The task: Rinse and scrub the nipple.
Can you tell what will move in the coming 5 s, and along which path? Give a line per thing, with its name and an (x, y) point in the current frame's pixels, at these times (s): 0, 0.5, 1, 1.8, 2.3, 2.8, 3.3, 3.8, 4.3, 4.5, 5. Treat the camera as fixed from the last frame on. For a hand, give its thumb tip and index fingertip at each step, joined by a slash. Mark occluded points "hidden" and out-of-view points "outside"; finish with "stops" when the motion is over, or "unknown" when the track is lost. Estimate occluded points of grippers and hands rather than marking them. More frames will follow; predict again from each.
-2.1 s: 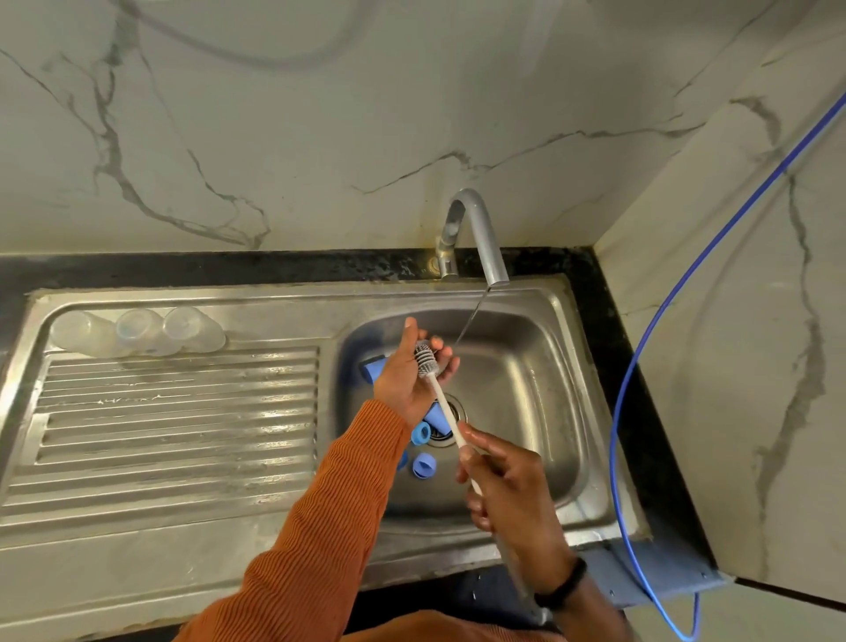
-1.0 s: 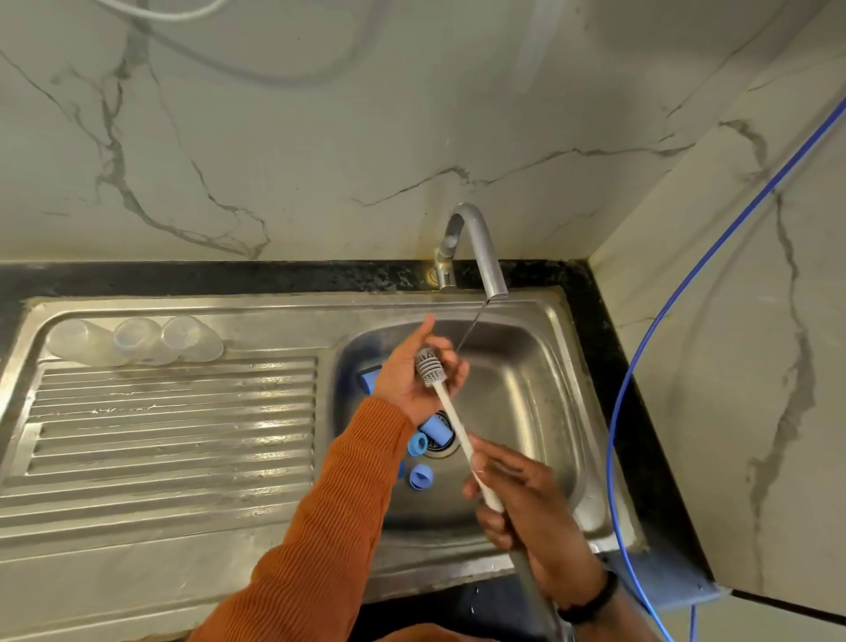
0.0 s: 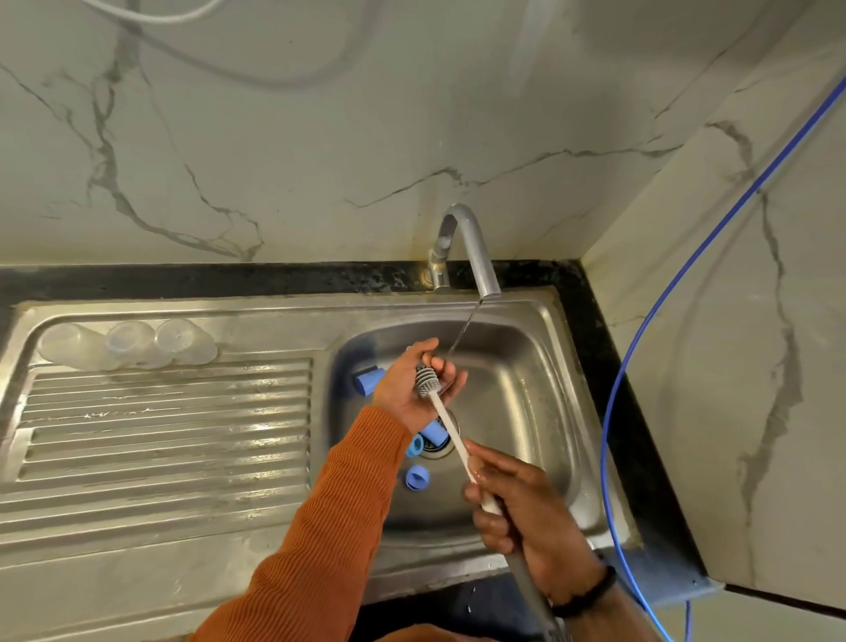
white and grey bottle brush: (486, 498) (527, 478) (543, 405) (586, 362) (591, 371) stops
clear silicone bottle nipple: (423, 363) (428, 353) (450, 363) (461, 329) (466, 340) (451, 336) (455, 346) (446, 399) (323, 414) (204, 417) (109, 402)
left hand: (444, 346)/(427, 363) (442, 334)/(457, 367) (447, 336)/(456, 353) (463, 324)/(470, 335) (464, 331)/(464, 342) (450, 336)/(449, 327) (451, 360)/(448, 349) (447, 405)/(455, 398) (287, 431)/(296, 405) (163, 429)/(175, 409) (62, 413)/(79, 395)
right hand: (473, 465)/(464, 438) (507, 471)/(492, 440) (537, 401)/(539, 380) (575, 376)/(586, 353) (515, 357)/(522, 338) (452, 330)/(440, 333) (456, 349)/(459, 349) (455, 412)/(456, 392) (313, 426)/(330, 406) (193, 430)/(205, 411) (100, 404)/(104, 392)

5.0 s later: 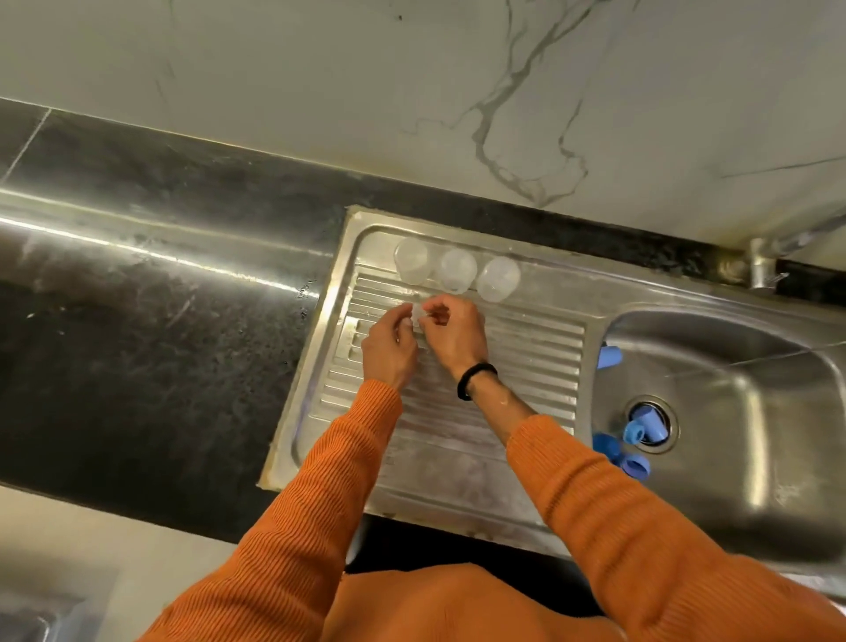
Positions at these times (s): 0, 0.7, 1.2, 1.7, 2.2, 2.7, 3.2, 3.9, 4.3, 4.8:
clear silicone bottle nipple: (418, 315) (432, 320) (434, 321) (448, 320) stops
clear silicone bottle nipple: hidden hidden hidden hidden hidden hidden (697, 388) (830, 352) (830, 344) (826, 360)
left hand: (404, 319)/(408, 305) (415, 326)/(420, 306) (409, 328)/(411, 303) (432, 328)/(430, 321) (599, 394)/(603, 408) (615, 413)/(612, 416) (656, 403)/(651, 409) (820, 362)/(819, 360) (810, 362)/(824, 363) (806, 355)/(810, 357)
right hand: (424, 318)/(426, 308) (440, 328)/(441, 312) (439, 325)/(443, 309) (486, 337)/(482, 323) (648, 432)/(638, 425) (615, 435)/(611, 434) (701, 401)/(699, 392) (841, 362)/(830, 359) (837, 351)/(845, 347) (829, 370)/(818, 362)

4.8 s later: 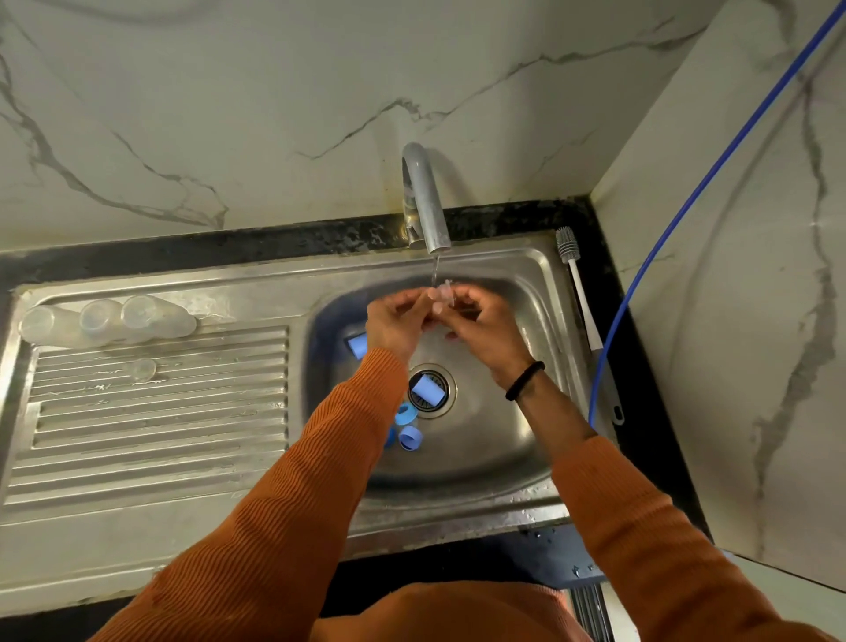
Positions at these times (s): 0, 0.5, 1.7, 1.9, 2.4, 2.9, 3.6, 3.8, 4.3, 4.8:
white and grey bottle brush: (590, 324) (590, 324) (502, 429) (500, 424) (466, 416) (475, 420) (498, 416) (474, 444) (500, 429) (485, 441)
clear silicone bottle nipple: (443, 294) (439, 288) (397, 324) (395, 313) (382, 292) (370, 303) (388, 317) (385, 313) (379, 301) (402, 307)
left hand: (431, 295)/(435, 296) (440, 288)/(433, 281) (401, 307)/(407, 319) (406, 316)/(411, 310) (396, 286)/(406, 291) (416, 303)/(406, 317) (388, 283)/(406, 314) (398, 294)/(399, 314) (394, 284)/(418, 281) (390, 290)/(415, 302)
right hand: (437, 304)/(439, 298) (513, 298)/(521, 290) (478, 413)/(470, 392) (488, 423)/(468, 391) (450, 391)/(441, 375) (456, 403)/(445, 384) (483, 415)/(463, 383) (455, 410)/(443, 394) (472, 411)/(464, 381) (471, 415)/(460, 400)

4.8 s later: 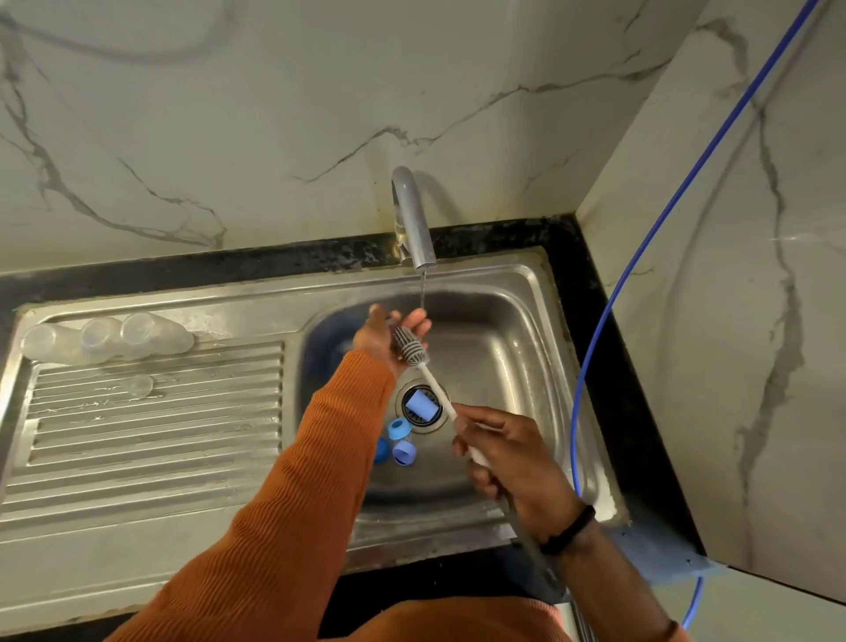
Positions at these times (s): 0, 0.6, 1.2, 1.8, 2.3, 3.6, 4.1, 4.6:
white and grey bottle brush: (473, 450) (585, 342) (603, 344) stops
clear silicone bottle nipple: (393, 322) (425, 307) (425, 306) (416, 306) (417, 297) (370, 406) (240, 403) (153, 382)
left hand: (381, 305)/(406, 316) (427, 308)/(442, 303) (423, 299)/(433, 310) (406, 306)/(403, 309) (410, 290)/(403, 305) (367, 413)/(371, 396) (221, 409)/(227, 393) (118, 414)/(103, 386)
right hand: (459, 425)/(448, 411) (575, 356)/(580, 330) (577, 341)/(596, 318) (415, 318)/(410, 309) (423, 290)/(412, 300) (371, 393)/(368, 409) (230, 412)/(235, 405) (151, 384)/(150, 388)

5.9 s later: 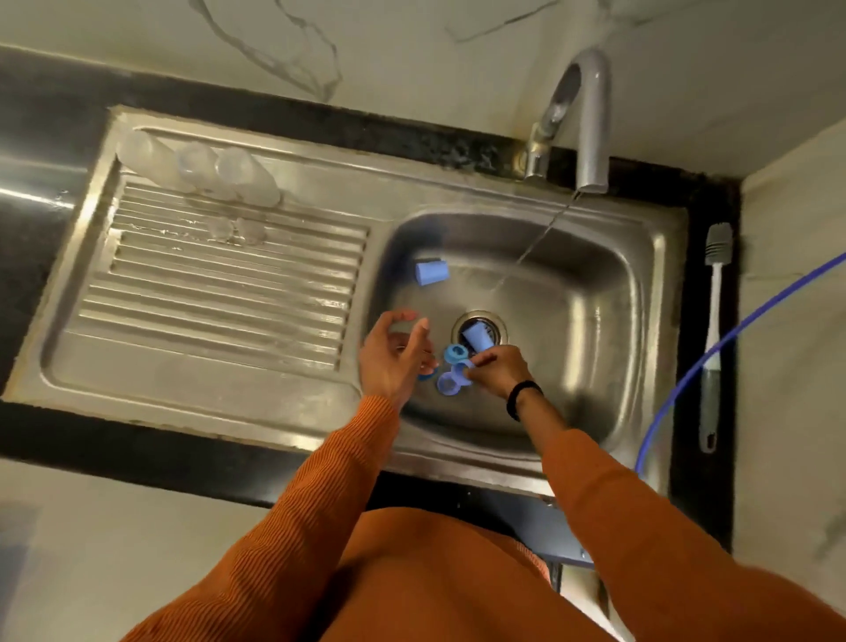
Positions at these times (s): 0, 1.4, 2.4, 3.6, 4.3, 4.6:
white and grey bottle brush: (714, 336) (714, 336) (714, 336) (714, 336) (718, 354) (667, 337)
clear silicone bottle nipple: hidden (464, 343) (518, 250) (537, 238) (495, 258) (508, 256)
light blue bottle ring: (456, 355) (480, 359) (489, 364) stops
periwinkle bottle ring: (463, 373) (476, 386) stops
left hand: (426, 319)/(415, 320) (423, 331)/(425, 327) (507, 249)/(514, 255) (529, 258)/(527, 241) (493, 256)/(500, 263) (505, 250)/(513, 262)
right hand: (465, 373)/(470, 369) (474, 377)/(483, 351) (523, 255)/(523, 240) (541, 255)/(540, 254) (708, 336)/(717, 342) (675, 302)/(670, 309)

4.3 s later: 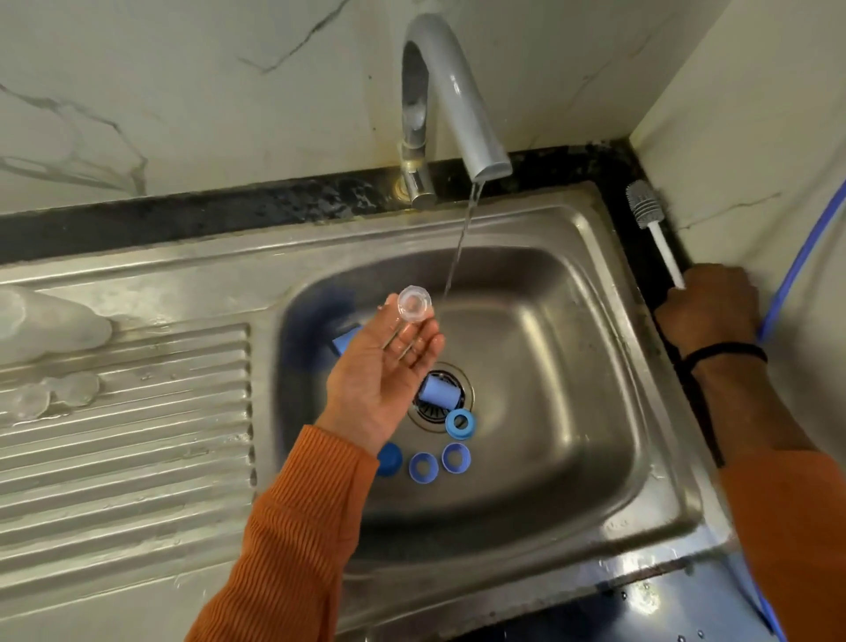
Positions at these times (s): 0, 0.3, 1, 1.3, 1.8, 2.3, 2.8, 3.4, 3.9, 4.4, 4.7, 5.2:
white and grey bottle brush: (695, 318) (643, 321) (522, 481) (518, 494) (508, 485) (516, 484) (517, 474) (509, 515) (509, 516) (527, 481) (514, 525) (505, 479)
clear silicone bottle nipple: (414, 303) (429, 296) (411, 324) (405, 347) (399, 337) (404, 347) (404, 325) (416, 346) (418, 347) (413, 325) (425, 313) (428, 309)
left hand: (407, 303)/(421, 308) (419, 291)/(436, 301) (412, 333)/(409, 321) (410, 348)/(415, 347) (395, 314)/(412, 333) (407, 343)/(414, 353) (423, 314)/(424, 329) (444, 328)/(427, 354) (446, 321)/(418, 352) (425, 320)/(447, 350) (451, 292)/(448, 347) (414, 299)/(442, 339)
right hand: (678, 302)/(689, 305) (632, 279)/(629, 289) (505, 472)/(507, 429) (487, 481)/(475, 438) (483, 482)/(464, 439) (495, 469)/(475, 423) (478, 449)/(470, 424) (480, 468)/(462, 447) (478, 464)/(445, 455) (495, 454)/(493, 422) (489, 483)/(462, 468) (487, 440)/(464, 434)

